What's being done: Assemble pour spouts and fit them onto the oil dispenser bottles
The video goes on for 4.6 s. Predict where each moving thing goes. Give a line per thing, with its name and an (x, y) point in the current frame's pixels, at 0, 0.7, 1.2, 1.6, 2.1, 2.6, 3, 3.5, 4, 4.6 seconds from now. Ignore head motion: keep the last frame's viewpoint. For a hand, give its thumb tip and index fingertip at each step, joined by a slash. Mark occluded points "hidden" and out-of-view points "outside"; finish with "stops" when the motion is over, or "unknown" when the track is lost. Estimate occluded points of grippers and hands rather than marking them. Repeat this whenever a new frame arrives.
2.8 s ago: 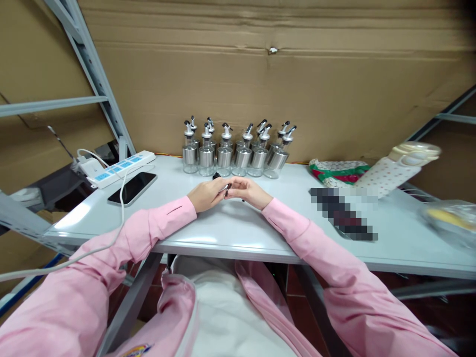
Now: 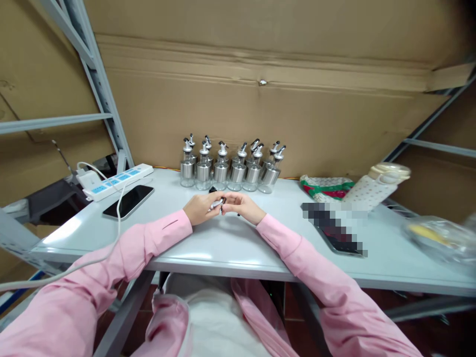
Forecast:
right hand: (223, 210)/(219, 202) (222, 212)/(220, 203) (223, 206)/(217, 200) (221, 204)/(216, 205) (222, 202)/(221, 209) (227, 199)/(224, 197) (227, 200)/(226, 199) (230, 198)/(229, 198) stops

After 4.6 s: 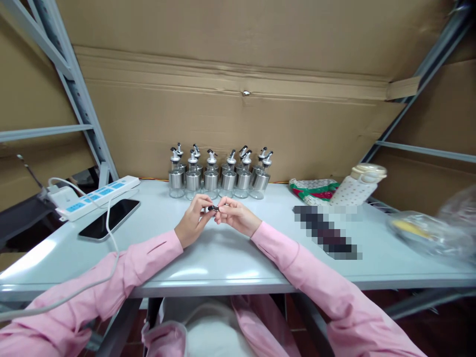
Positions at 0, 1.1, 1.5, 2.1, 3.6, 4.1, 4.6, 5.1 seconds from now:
silver and black pour spout: (210, 210) (212, 214) (212, 214) (212, 215) (216, 209) (216, 209) (221, 208) (220, 210)
left hand: (212, 211)/(212, 209) (214, 205)/(216, 212) (212, 203)/(216, 210) (214, 204)/(214, 210) (210, 199)/(214, 204) (213, 204)/(210, 210) stops
right hand: (220, 210)/(222, 209) (218, 211)/(220, 209) (219, 210)/(219, 208) (219, 210)/(217, 208) (214, 219)/(209, 201) (216, 218)/(209, 200) (218, 213)/(211, 202) (218, 212)/(214, 203)

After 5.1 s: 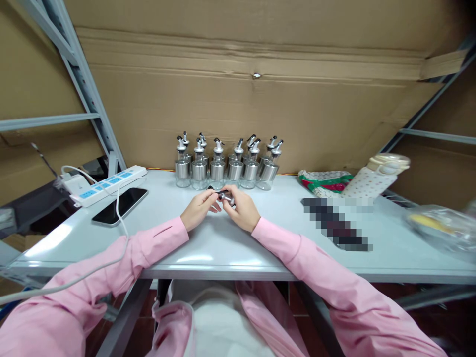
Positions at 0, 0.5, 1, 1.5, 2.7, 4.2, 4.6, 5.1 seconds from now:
left hand: (221, 194)/(221, 200) (217, 194)/(217, 194) (221, 196)/(220, 193) (225, 202)/(217, 202) (224, 205)/(218, 203) (226, 208)/(223, 202) (224, 201)/(221, 204) (227, 204)/(220, 206)
right hand: (224, 201)/(220, 193) (223, 202)/(219, 195) (229, 199)/(224, 183) (230, 201)/(224, 180) (218, 207)/(222, 182) (216, 209)/(220, 184) (218, 212)/(219, 184) (214, 215)/(216, 188)

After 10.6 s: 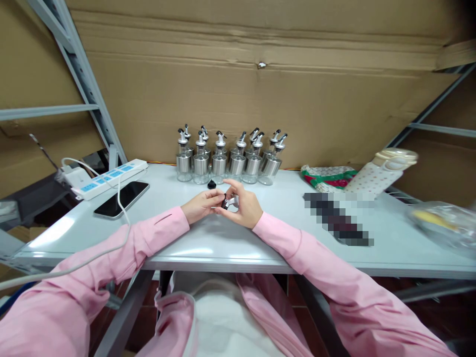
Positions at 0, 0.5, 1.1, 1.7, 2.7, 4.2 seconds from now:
silver and black pour spout: (228, 201) (231, 205) (232, 207) (234, 210) (234, 207) (242, 192)
left hand: (226, 197)/(223, 201) (228, 200)/(224, 204) (229, 202)/(225, 206) (231, 205)/(226, 208) (232, 202)/(227, 206) (223, 138)/(223, 136)
right hand: (218, 209)/(222, 181) (224, 209)/(221, 185) (226, 210)/(223, 195) (228, 212)/(231, 206) (227, 208)/(230, 206) (228, 193)/(238, 192)

